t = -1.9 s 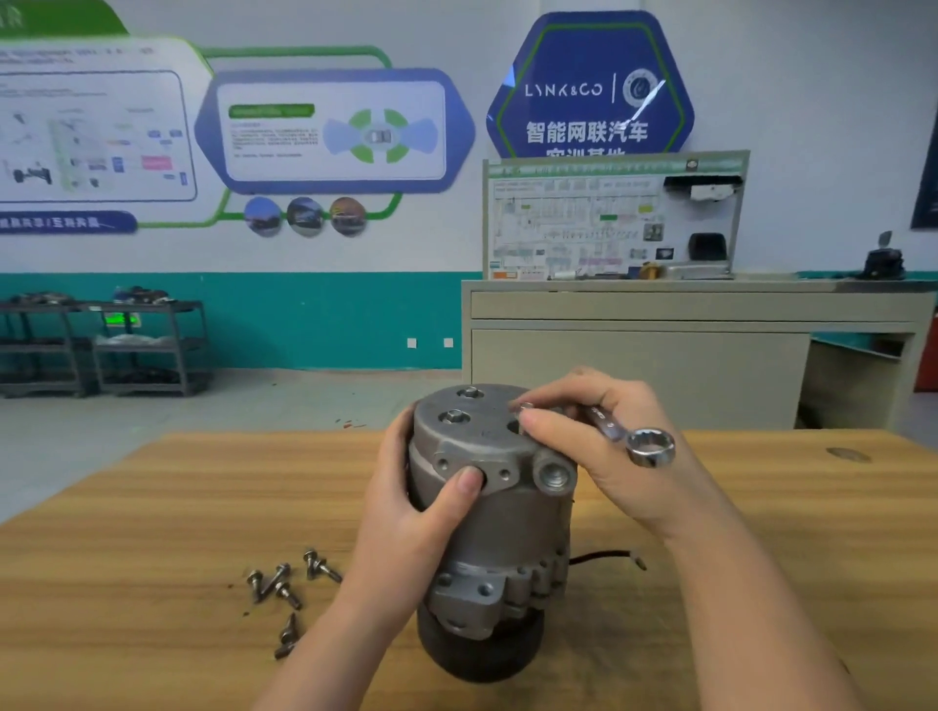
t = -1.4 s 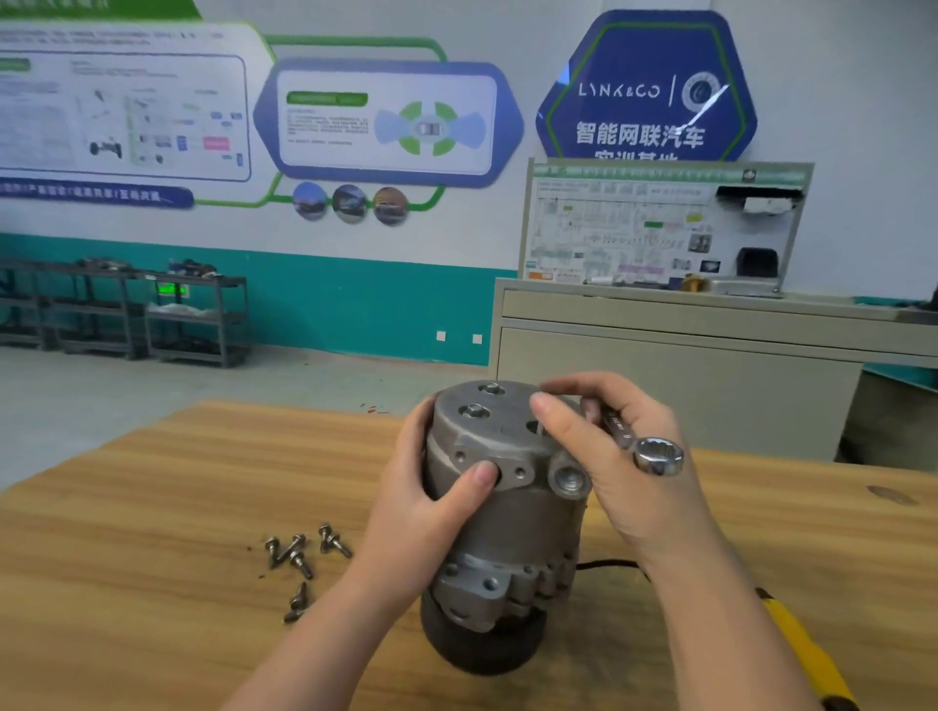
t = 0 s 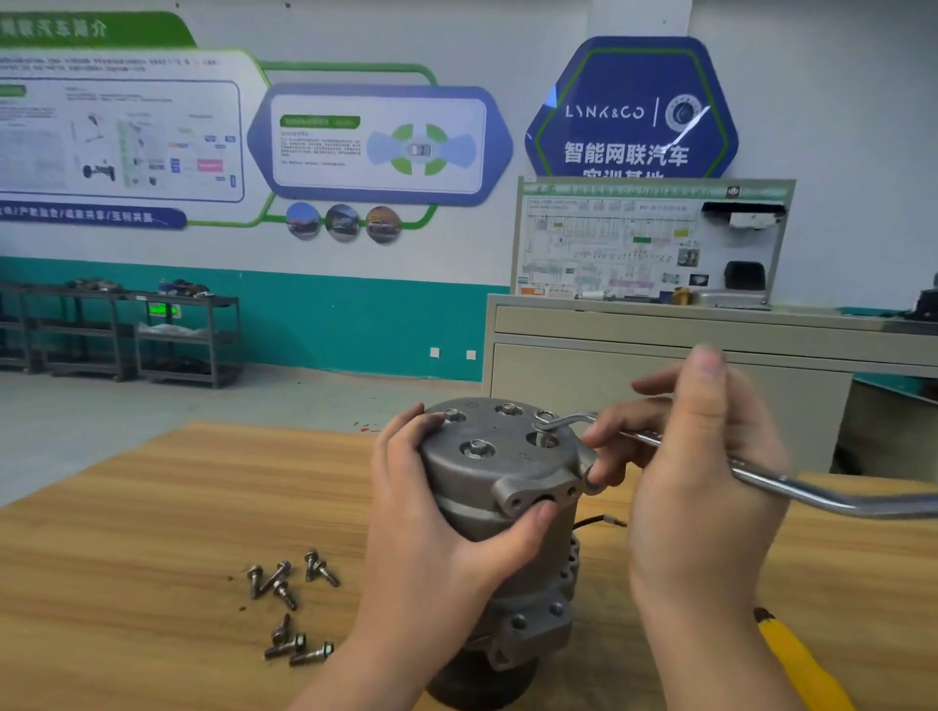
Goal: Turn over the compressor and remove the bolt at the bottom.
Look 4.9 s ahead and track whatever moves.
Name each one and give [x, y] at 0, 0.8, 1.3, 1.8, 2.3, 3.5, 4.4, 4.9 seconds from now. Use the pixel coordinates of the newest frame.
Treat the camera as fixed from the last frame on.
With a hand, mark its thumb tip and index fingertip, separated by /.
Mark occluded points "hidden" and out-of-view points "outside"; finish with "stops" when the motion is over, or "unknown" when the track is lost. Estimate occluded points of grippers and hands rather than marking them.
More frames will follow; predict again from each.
grey metal compressor: [506, 542] [492, 545] [493, 546] [491, 545] stops
silver offset ring wrench: [711, 462] [681, 377] [699, 392] [715, 429] [687, 396] [624, 383] [714, 391] [671, 456]
left hand: [554, 526]/[460, 417] [515, 516]/[464, 398] [515, 512]/[461, 398] [517, 518]/[462, 401] [515, 519]/[460, 405] stops
right hand: [711, 349]/[645, 390] [685, 354]/[669, 355] [641, 364]/[621, 375] [719, 386]/[669, 402] [693, 376]/[668, 384] [635, 361]/[614, 371] [667, 359]/[659, 375] [609, 402]/[571, 420]

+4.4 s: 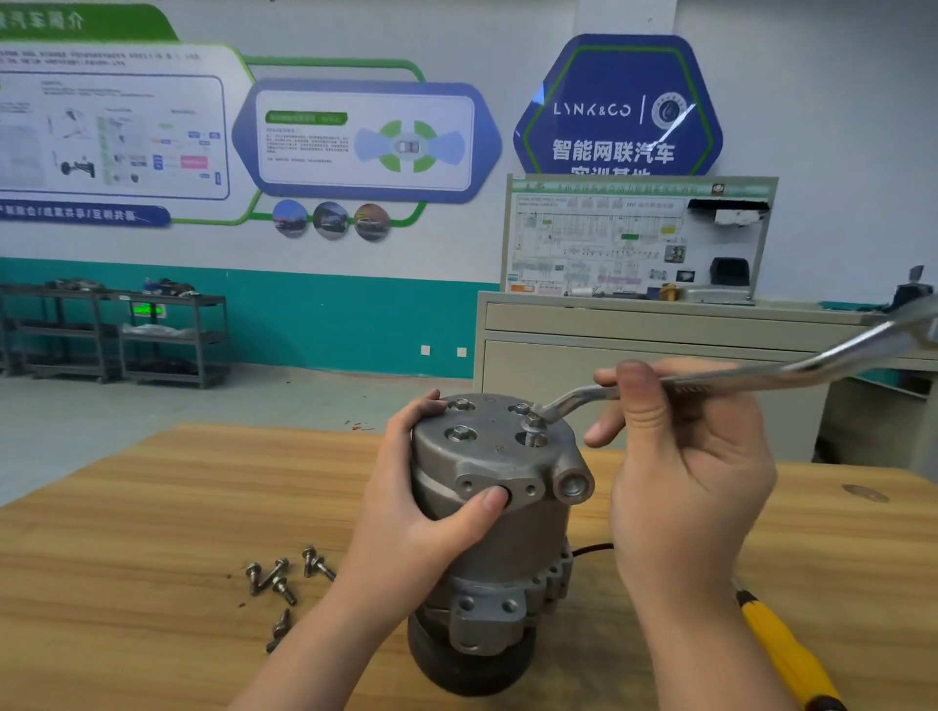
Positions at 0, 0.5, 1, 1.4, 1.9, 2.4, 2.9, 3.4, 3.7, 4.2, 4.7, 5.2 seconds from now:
silver offset ring wrench: [696, 383] [657, 444] [657, 372] [714, 371] [705, 414] [630, 449] [622, 453] [626, 456] [613, 458] [619, 464] [814, 435] [793, 405]
steel flange bolt: [532, 430] [532, 429] [531, 429] [529, 427] [532, 433] [509, 415] [438, 331] hidden hidden hidden hidden hidden
left hand: [508, 509]/[457, 401] [508, 511]/[457, 404] [505, 511]/[457, 403] [503, 507]/[453, 399] [505, 509]/[457, 403] [529, 414]/[546, 380] [415, 291]/[430, 304] [246, 573]/[243, 581] [359, 567]/[333, 508] [348, 538]/[342, 515] [467, 384]/[499, 411] [485, 398]/[492, 386]
right hand: [652, 353]/[645, 368] [599, 395]/[563, 412] [663, 358]/[644, 358] [673, 335]/[653, 351] [683, 372]/[635, 396] [582, 411]/[558, 404] [594, 421]/[563, 415] [595, 422]/[565, 418] [584, 425]/[556, 428] [593, 433]/[562, 432] [775, 393]/[807, 380] [718, 369]/[721, 374]

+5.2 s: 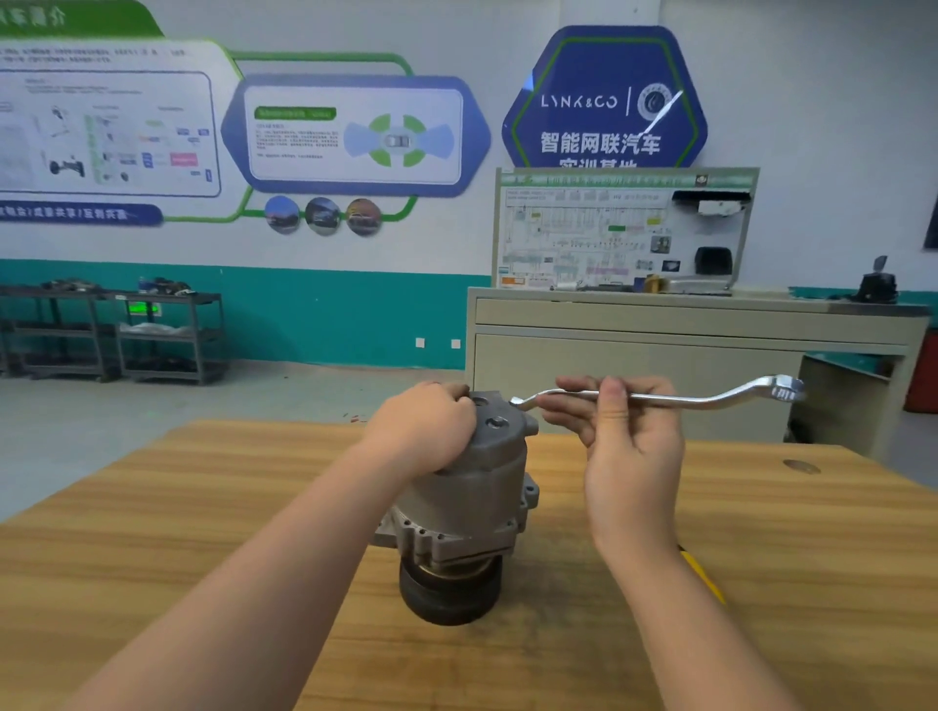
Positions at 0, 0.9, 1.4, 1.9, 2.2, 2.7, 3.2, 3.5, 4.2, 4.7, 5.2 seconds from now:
grey metal compressor: [460, 501] [447, 512] [456, 500] [459, 499] [461, 466] [447, 478] [445, 496] [438, 496] [437, 495] [445, 500] [448, 502]
silver offset ring wrench: [652, 399] [544, 438] [616, 420] [486, 380] [461, 366] [597, 333] [581, 406] [509, 441] [587, 339] [597, 416] [596, 411]
left hand: [459, 395]/[466, 384] [453, 395]/[432, 385] [435, 397]/[446, 379] [472, 390]/[478, 391] [420, 366]/[436, 374] [409, 476]/[403, 424] [446, 525]/[428, 447] [449, 520]/[422, 436] [437, 524]/[422, 442] [443, 518]/[424, 446] [443, 521]/[427, 451]
right hand: [611, 374]/[605, 379] [520, 398]/[515, 407] [611, 413]/[606, 396] [463, 361]/[467, 375] [437, 345]/[436, 358] [569, 298]/[576, 311] [513, 351]/[532, 407] [455, 374]/[496, 433] [558, 310]/[560, 334] [516, 378]/[551, 417] [545, 397]/[563, 412]

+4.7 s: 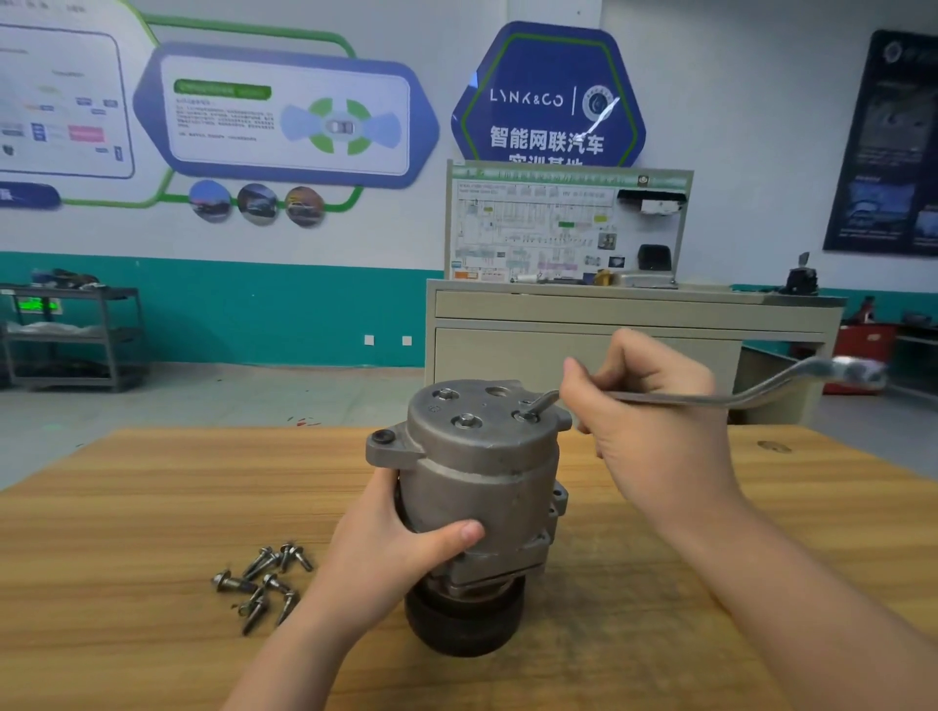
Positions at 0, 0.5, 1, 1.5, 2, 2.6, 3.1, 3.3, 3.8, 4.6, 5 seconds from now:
silver offset ring wrench: [674, 399] [652, 395] [676, 362] [604, 410] [638, 390] [671, 370] [646, 389] [534, 438] [564, 354] [648, 357] [696, 386]
left hand: [485, 534]/[439, 447] [480, 537]/[440, 452] [482, 537]/[441, 446] [483, 540]/[442, 456] [476, 537]/[439, 443] [479, 538]/[445, 446] [489, 532]/[448, 441] [496, 529]/[456, 432] [488, 529]/[444, 447] stops
right hand: [566, 359]/[614, 403] [589, 382]/[609, 398] [610, 332]/[641, 359] [532, 367]/[568, 412] [582, 363]/[599, 390] [581, 333]/[628, 381] [565, 347]/[607, 409] [518, 395]/[527, 420] [540, 355]/[541, 378] [596, 319]/[618, 342] [595, 352]/[628, 399]

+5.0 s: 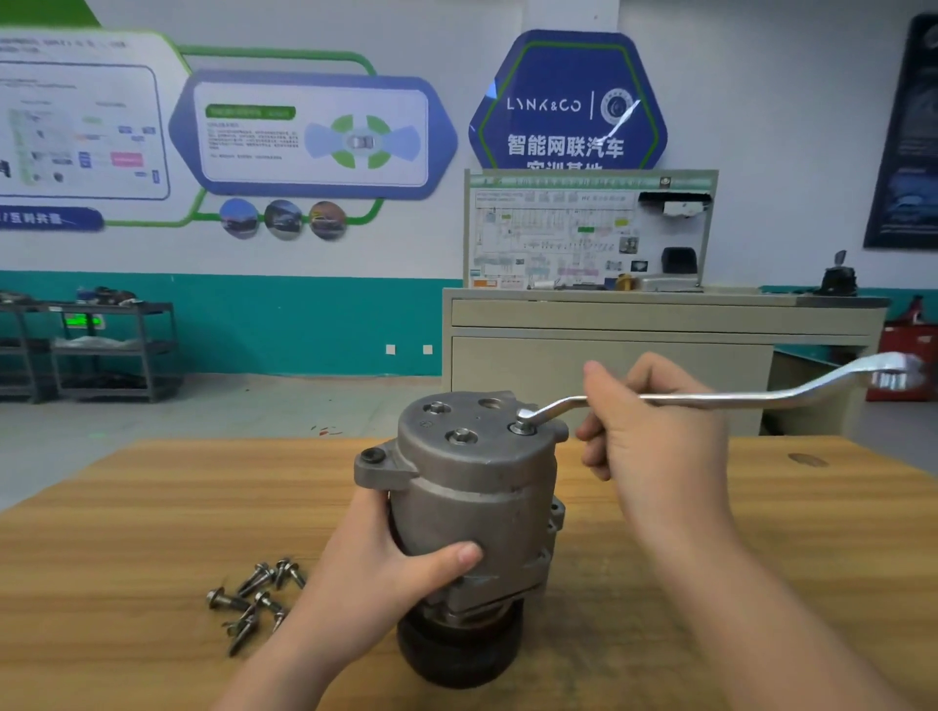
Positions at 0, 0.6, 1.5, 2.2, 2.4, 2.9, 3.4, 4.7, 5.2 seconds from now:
silver offset ring wrench: [696, 399] [679, 423] [668, 395] [673, 415] [617, 374] [689, 389] [689, 469] [657, 408] [707, 382]
left hand: [478, 560]/[432, 460] [462, 565]/[421, 465] [458, 568]/[418, 463] [462, 561]/[424, 465] stops
right hand: [587, 362]/[620, 414] [567, 396]/[616, 416] [551, 359]/[597, 411] [586, 378]/[610, 409] [569, 348]/[586, 366] [574, 356]/[615, 397] [559, 395]/[603, 446] [582, 381]/[620, 404] [609, 320]/[588, 354]

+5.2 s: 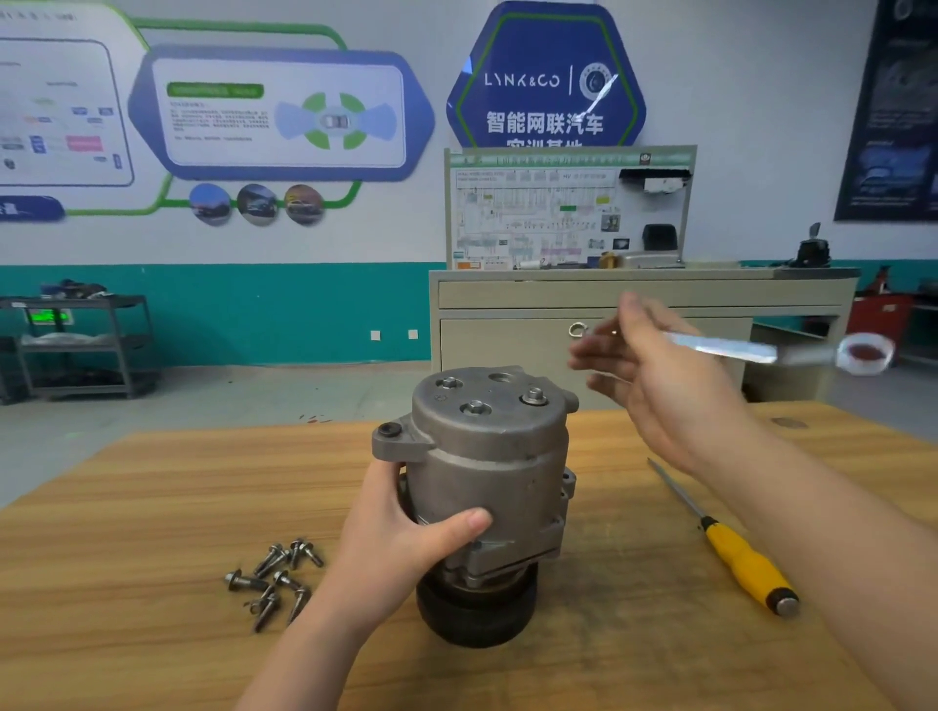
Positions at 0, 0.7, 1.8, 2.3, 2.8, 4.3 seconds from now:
silver offset ring wrench: [711, 346] [636, 365] [600, 408] [579, 407] [580, 412] [579, 415]
right hand: [616, 290]/[596, 324] [519, 397]/[563, 370] [526, 390]/[570, 377] [514, 394]/[563, 376] [512, 389]/[554, 375] [529, 390]/[565, 376]

